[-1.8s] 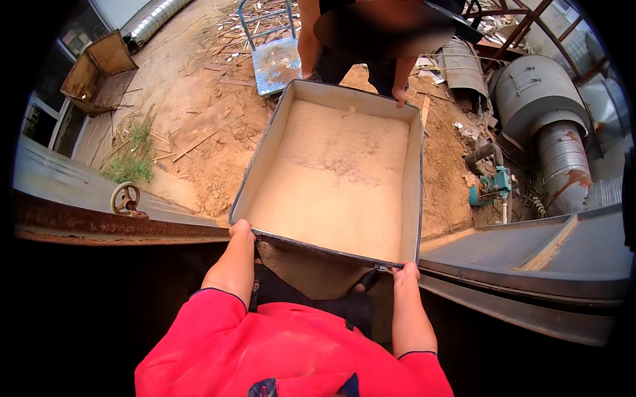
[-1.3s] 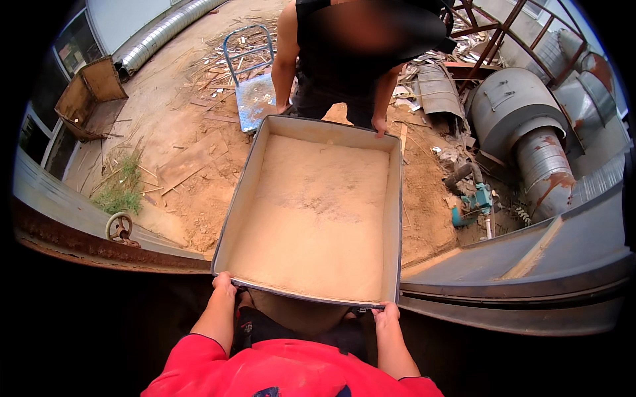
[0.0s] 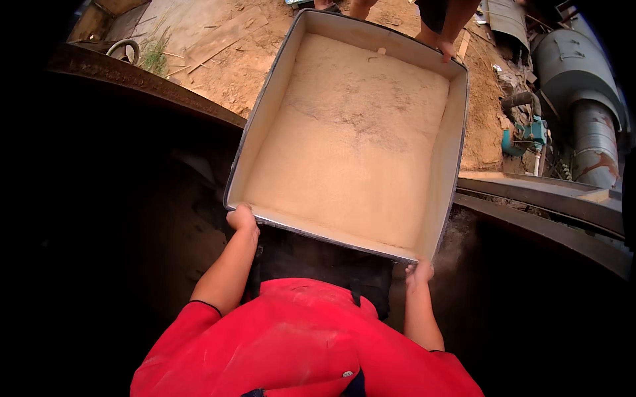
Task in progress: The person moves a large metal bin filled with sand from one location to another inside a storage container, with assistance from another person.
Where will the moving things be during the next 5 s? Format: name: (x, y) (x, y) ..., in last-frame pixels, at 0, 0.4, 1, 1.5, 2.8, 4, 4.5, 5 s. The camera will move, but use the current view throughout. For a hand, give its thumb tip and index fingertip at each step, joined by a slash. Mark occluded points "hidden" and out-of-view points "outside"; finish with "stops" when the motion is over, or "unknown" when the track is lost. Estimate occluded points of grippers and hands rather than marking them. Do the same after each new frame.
large rectangular gray metal bin: (350, 137) (354, 147) (361, 176) (341, 206) (360, 151) (366, 142) (360, 126) (417, 113)
left hand: (248, 206)/(247, 204) (253, 214)/(239, 204) (296, 233)/(285, 221) (300, 222)/(291, 213) (295, 232)/(292, 223) (337, 248)/(329, 228) (223, 282)/(223, 282) (251, 261)/(254, 262)
right hand: (420, 258)/(421, 258) (400, 244)/(411, 238) (382, 261)/(391, 251) (395, 257)/(399, 242) (386, 257)/(389, 250) (407, 259)/(410, 242) (420, 271)/(421, 257) (440, 271)/(435, 266)

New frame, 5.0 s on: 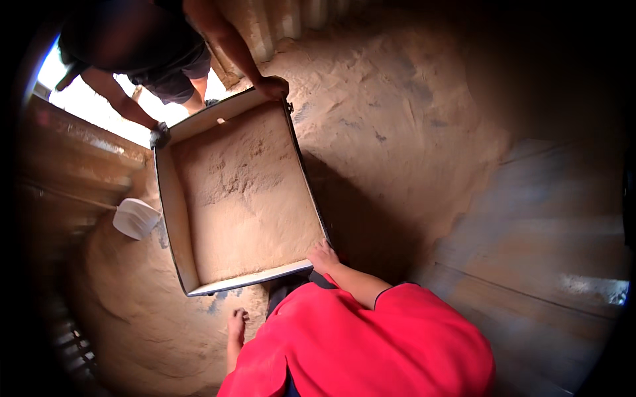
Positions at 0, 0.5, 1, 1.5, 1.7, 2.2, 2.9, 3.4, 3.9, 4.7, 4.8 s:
large rectangular gray metal bin: (241, 194) (223, 196) (222, 240) (214, 195) (227, 181) (228, 180) (224, 196) (216, 194) (216, 202) (219, 199) (220, 195)
left hand: (238, 310)/(240, 309) (245, 297)/(244, 295) (233, 320)/(235, 318) (234, 306)/(236, 305) (224, 301)/(226, 300) (227, 275)/(227, 276) (193, 264)/(185, 271) (185, 270)/(182, 264) (186, 269)/(183, 265) (187, 270)/(183, 267) (191, 267)/(183, 268)
right hand: (310, 259)/(308, 257) (311, 252)/(309, 246) (295, 234)/(294, 226) (295, 219)/(296, 207) (327, 209)/(336, 198) (321, 203)/(326, 195) (322, 201)/(326, 196) (329, 199)/(336, 189) (322, 205)/(332, 196) stops

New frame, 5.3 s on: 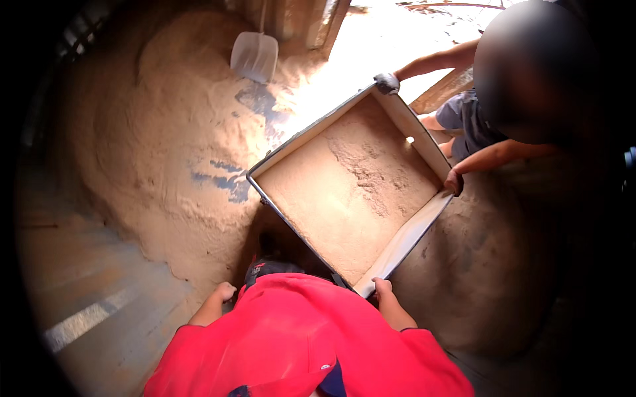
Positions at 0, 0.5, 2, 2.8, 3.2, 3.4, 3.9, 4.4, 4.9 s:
large rectangular gray metal bin: (353, 187) (346, 185) (349, 190) (349, 189) (341, 186) (337, 189) (343, 183) (355, 192) (353, 191)
left hand: (234, 288)/(232, 295) (256, 213)/(253, 209) (271, 198)/(256, 196) (262, 188)/(255, 193) (249, 179)/(245, 179) (254, 181)/(251, 181) (252, 174)/(246, 172) (260, 164)/(249, 165) (260, 166)/(251, 166)
right hand: (372, 279)/(374, 284) (371, 280)/(375, 282) (364, 289)/(366, 291) (365, 285)/(366, 289) (369, 286)/(372, 293) (372, 290)/(376, 298) (368, 287)/(374, 292) (370, 279)/(369, 287) (371, 278)/(371, 285)

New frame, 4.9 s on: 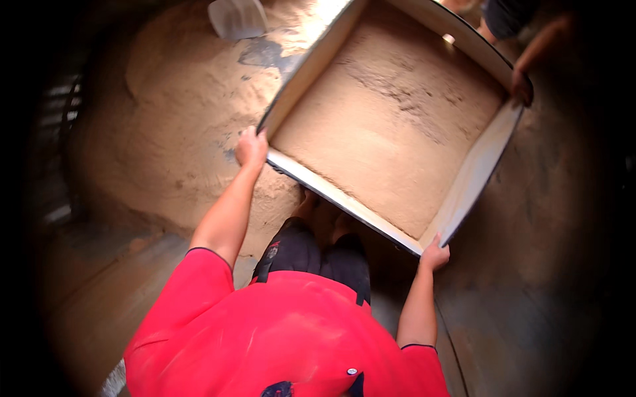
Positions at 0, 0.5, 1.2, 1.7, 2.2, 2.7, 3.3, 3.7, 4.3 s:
large rectangular gray metal bin: (393, 124) (385, 110) (386, 100) (386, 79) (392, 58) (411, 45) (412, 21) (429, 50) (437, 23)
left hand: (264, 129)/(256, 133) (270, 128)/(263, 131) (269, 109)/(262, 113) (284, 60)/(279, 61) (306, 32)/(303, 30) (315, 26)/(309, 26) outside outside outside
right hand: (439, 234)/(441, 241) (441, 244)/(451, 250) (438, 239)/(441, 256) (423, 216)/(425, 241) (421, 186)/(428, 211) (405, 176)/(422, 194) (323, 20)/(333, 26) (334, 25)/(342, 34) outside

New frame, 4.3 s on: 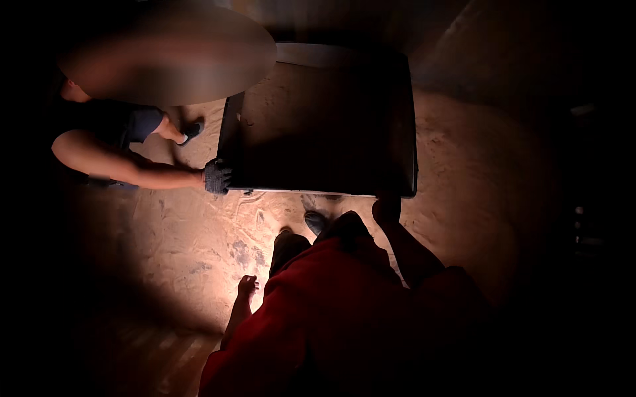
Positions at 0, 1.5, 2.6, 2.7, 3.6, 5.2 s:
large rectangular gray metal bin: (323, 121) (337, 135) (348, 134) (348, 134) (281, 138) (311, 149)
left hand: (254, 274)/(255, 277) (239, 196)/(228, 200) (229, 174)/(217, 183) (232, 174)/(221, 182) (227, 189)/(238, 172) (177, 202)/(181, 200)
right hand: (382, 201)/(383, 189) (423, 192)/(431, 195) (436, 183)/(438, 190) (437, 182)/(440, 189) (297, 288)/(306, 294) (237, 268)/(239, 269)

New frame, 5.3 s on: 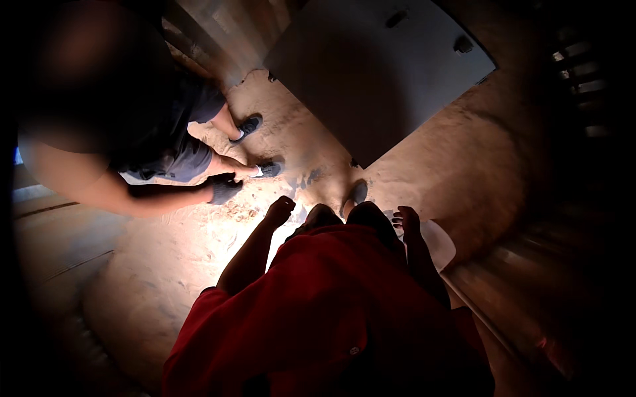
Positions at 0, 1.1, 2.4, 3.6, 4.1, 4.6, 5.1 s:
large rectangular gray metal bin: (378, 69) (378, 69) (389, 67) (387, 54) (384, 54) (381, 59) (389, 61)
left hand: (290, 211)/(292, 207) (284, 154)/(283, 155) (309, 140)/(306, 142) (330, 126)/(325, 124) (346, 141)/(343, 131) (350, 150)/(345, 134) (342, 148)/(340, 140)
right hand: (400, 208)/(398, 209) (381, 191)/(373, 191) (372, 173)/(366, 167) (407, 179)/(402, 184) (418, 190)/(415, 194) (422, 190)/(420, 192) (416, 201)/(413, 203)

